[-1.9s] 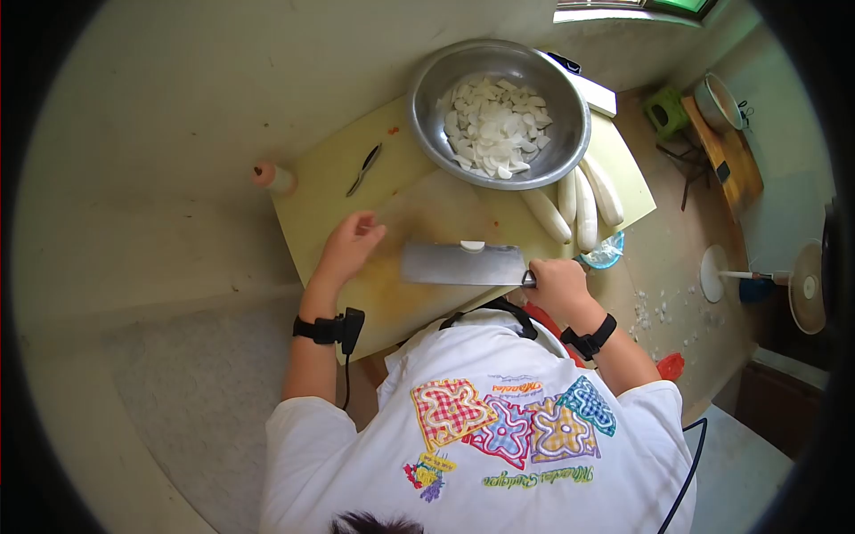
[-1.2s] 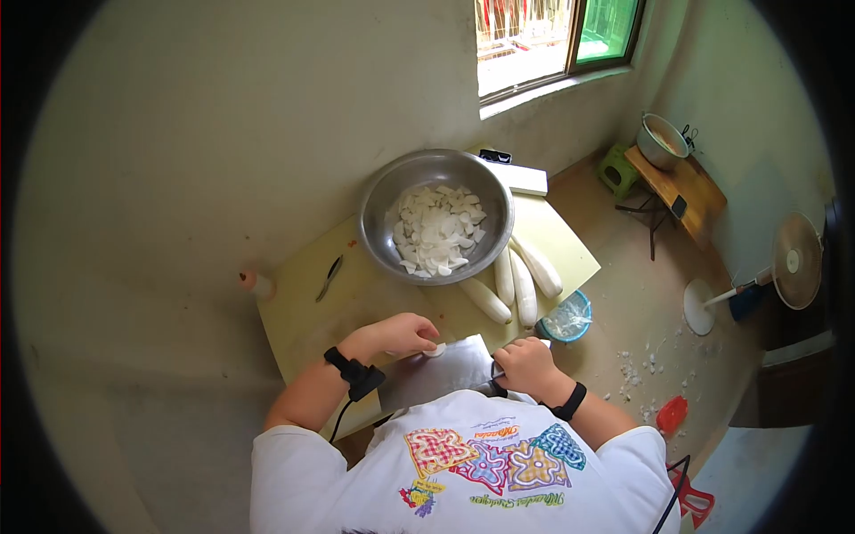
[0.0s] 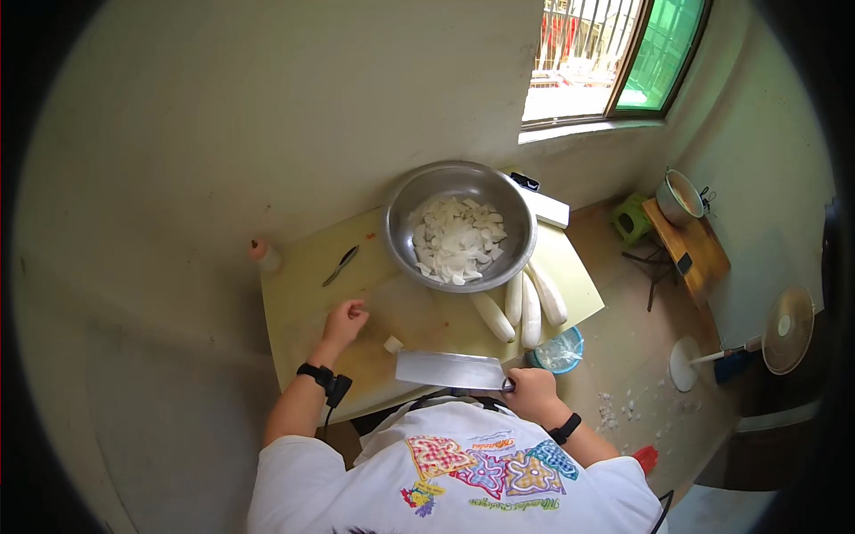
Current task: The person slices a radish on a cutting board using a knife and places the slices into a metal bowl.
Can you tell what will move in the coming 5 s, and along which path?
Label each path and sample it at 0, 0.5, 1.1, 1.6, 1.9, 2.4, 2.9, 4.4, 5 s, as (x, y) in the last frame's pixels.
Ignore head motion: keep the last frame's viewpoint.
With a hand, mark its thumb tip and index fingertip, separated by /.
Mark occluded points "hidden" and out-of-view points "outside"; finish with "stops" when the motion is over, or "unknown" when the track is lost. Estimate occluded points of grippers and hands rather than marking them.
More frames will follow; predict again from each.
steel cleaver: (464, 372) (433, 352) (414, 352) (410, 352) (412, 348) (409, 346) (397, 338) (466, 367) (482, 375)
left hand: (369, 317)/(364, 306) (384, 358)/(381, 346) (387, 343)/(384, 338) (389, 348)/(386, 341) (390, 349)/(387, 340) (389, 347)/(388, 341) (388, 348)/(386, 341) (455, 351)/(454, 346) (433, 252)/(434, 255)
right hand: (502, 391)/(515, 387) (460, 386)/(474, 392) (437, 378)/(451, 384) (435, 376)/(448, 384) (434, 375)/(446, 383) (433, 371)/(442, 379) (420, 364)/(431, 372) (504, 384)/(513, 374) (523, 391)/(531, 383)

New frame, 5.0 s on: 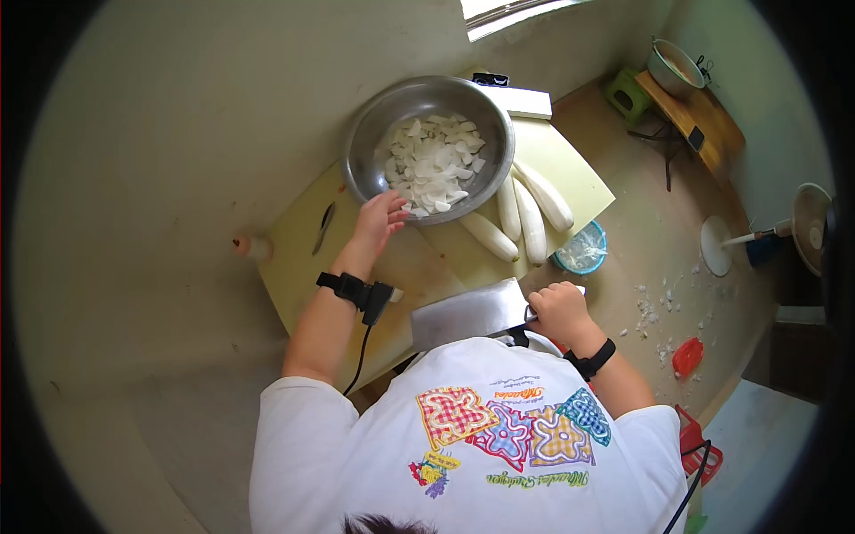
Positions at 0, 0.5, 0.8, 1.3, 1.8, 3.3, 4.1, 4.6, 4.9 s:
steel cleaver: (484, 311) (450, 289) (428, 283) (404, 301) (402, 296) (400, 296) (393, 288) (388, 291) (387, 295)
left hand: (393, 191)/(399, 192) (366, 297)/(364, 294) (383, 307)/(381, 300) (389, 314)/(394, 299) (389, 307)/(391, 293) (394, 303)/(391, 293) (394, 302)/(390, 292) (394, 304)/(393, 287) (390, 340)/(390, 333)
right hand: (534, 321)/(540, 311) (494, 312)/(508, 308) (463, 312)/(482, 312) (433, 322)/(451, 326) (428, 317)/(445, 322) (427, 316)/(441, 319) (422, 309)/(434, 315) (421, 315)/(433, 320) (420, 323)/(429, 324)

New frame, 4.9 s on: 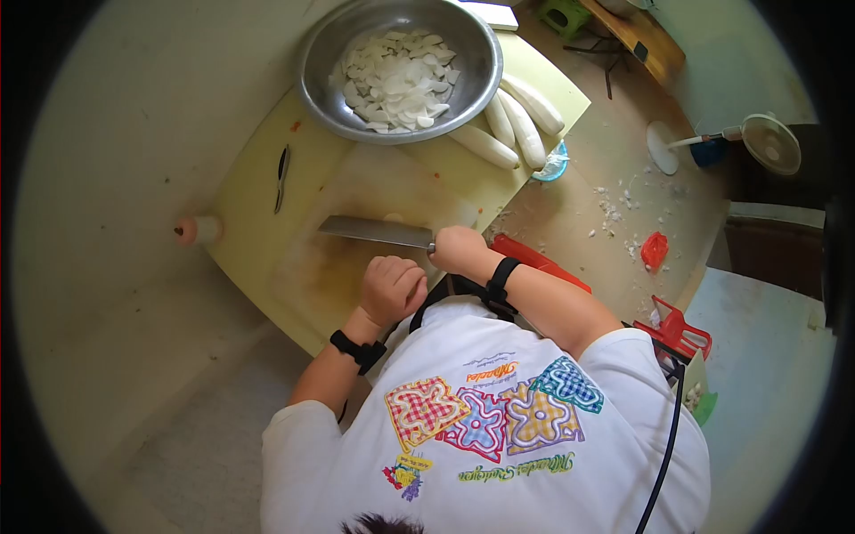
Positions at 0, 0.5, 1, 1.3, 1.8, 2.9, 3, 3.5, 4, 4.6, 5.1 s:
steel cleaver: (387, 232) (411, 245) (408, 242) (403, 243) (390, 208) (389, 235) (389, 234) (388, 234) (389, 234) (387, 234) (380, 231)
thin white radish slice: (393, 218) (407, 196) (425, 170) hidden hidden hidden hidden hidden hidden hidden hidden
left hand: (422, 282)/(422, 273) (393, 222)/(388, 211) (427, 174)/(416, 177) (358, 135)/(358, 136) (363, 269)/(357, 270) (385, 247)/(381, 241) stops
right hand: (436, 254)/(444, 253) (434, 267)/(440, 261) (446, 262)/(445, 257) (446, 256)/(446, 252) (433, 235)/(456, 236) (426, 244)/(454, 264) (425, 244)/(454, 264) (426, 244)/(455, 264) (426, 245)/(455, 265) (422, 243)/(456, 261) (409, 239)/(445, 258)

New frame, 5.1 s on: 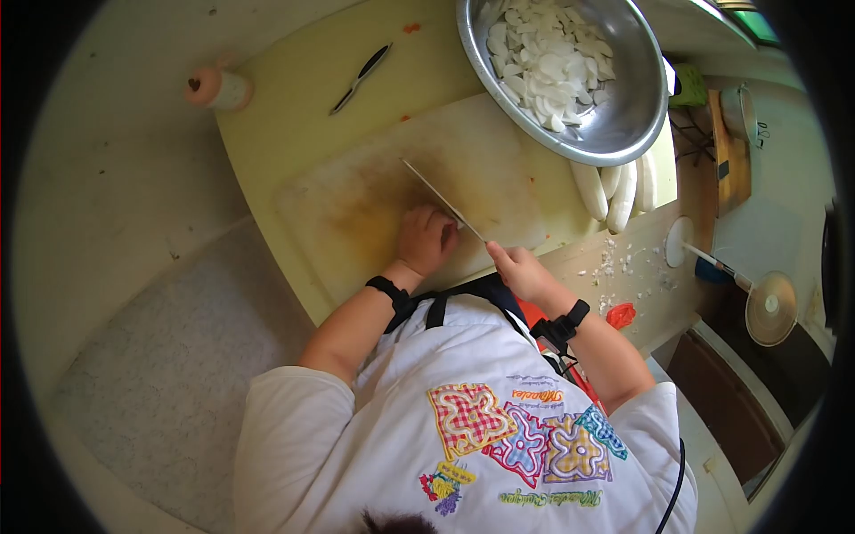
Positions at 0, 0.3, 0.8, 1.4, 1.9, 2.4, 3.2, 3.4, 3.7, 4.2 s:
steel cleaver: (454, 210) (452, 208) (522, 239) (586, 299) (577, 300) (572, 252) (473, 236) (469, 234) (470, 237) (476, 241)
left hand: (452, 228)/(449, 222) (452, 227)/(449, 222) (396, 217)/(382, 203) (572, 284)/(572, 264) (608, 140)/(576, 98) (429, 231)/(418, 219) (449, 232)/(449, 225) stops
right hand: (487, 243)/(504, 277) (486, 243)/(502, 274) (551, 294)/(565, 288) (602, 322)/(615, 315) (607, 320)/(619, 314) (594, 298)/(598, 295) (506, 292)/(510, 285) stops

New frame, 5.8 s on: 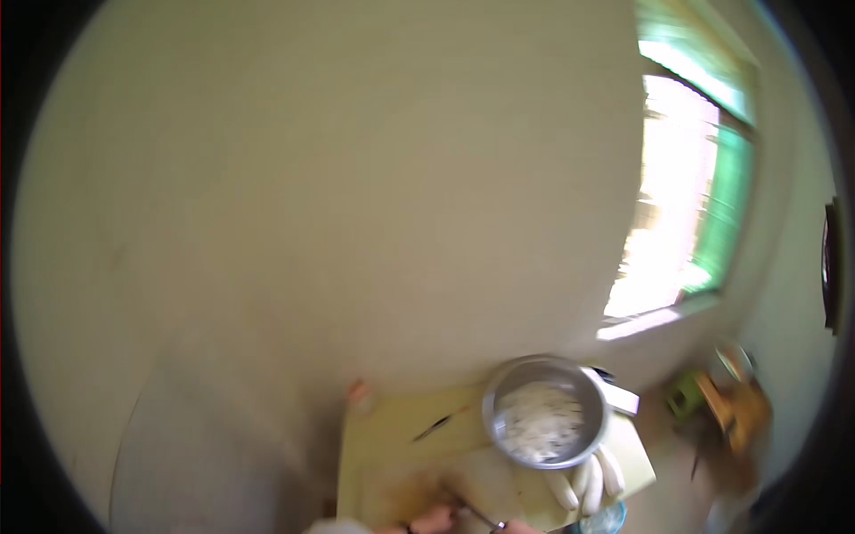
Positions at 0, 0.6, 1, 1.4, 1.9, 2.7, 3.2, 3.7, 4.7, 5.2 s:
steel cleaver: (477, 513) (470, 512) (466, 511) (461, 516) (459, 511) (460, 510) (460, 506) (456, 506) (511, 528) outside
thin white radish slice: hidden hidden hidden hidden hidden hidden hidden hidden (506, 510) (551, 452)
left hand: (455, 515)/(462, 508) (472, 490)/(478, 484) (454, 501)/(459, 495) (446, 515)/(444, 513) (447, 511)/(448, 507) (448, 511)/(449, 507) (448, 509)/(449, 506) (448, 510)/(449, 506) (508, 508)/(508, 495) (552, 453)/(549, 447)
right hand: (497, 506)/(504, 511) (521, 509)/(524, 516) (482, 531)/outside outside outside (473, 533)/outside (473, 532)/outside (471, 532)/outside outside outside

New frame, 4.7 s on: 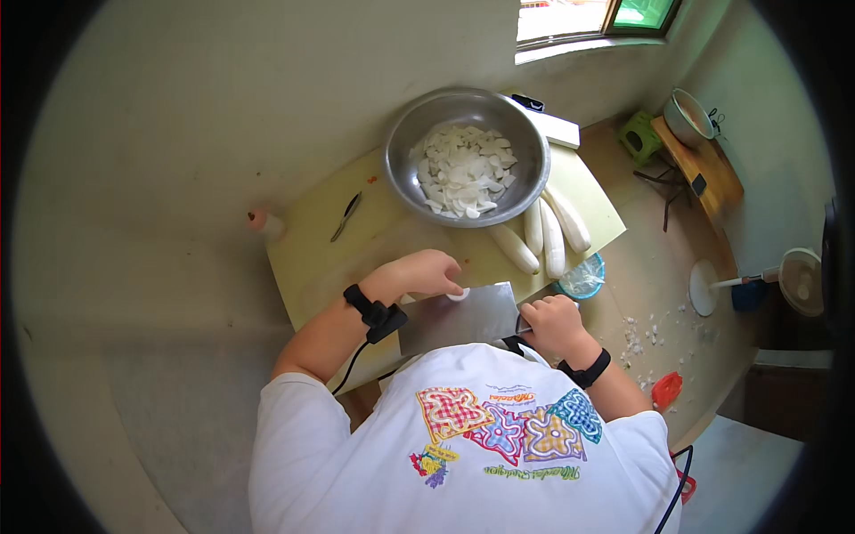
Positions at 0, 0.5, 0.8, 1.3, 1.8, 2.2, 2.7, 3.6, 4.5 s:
steel cleaver: (473, 315) (503, 319) (504, 326) (476, 306) (428, 307) (425, 310) (419, 305) (413, 300) (417, 284)
thin white radish slice: (458, 294) (487, 203) hidden hidden hidden hidden hidden hidden hidden
left hand: (458, 290)/(455, 271) (487, 204)/(483, 196) (435, 225)/(424, 213) (395, 311)/(390, 308) (402, 308)/(399, 303) (403, 303)/(401, 299) (403, 302)/(402, 299) (402, 301)/(400, 300) (397, 307)/(396, 300)
right hand: (524, 333)/(532, 318) (554, 339)/(561, 329) (552, 341)/(560, 334) (507, 336)/(524, 336) (458, 328)/(474, 351) (453, 329)/(470, 352) (446, 325)/(466, 349) (437, 318)/(457, 341) (435, 312)/(459, 327)

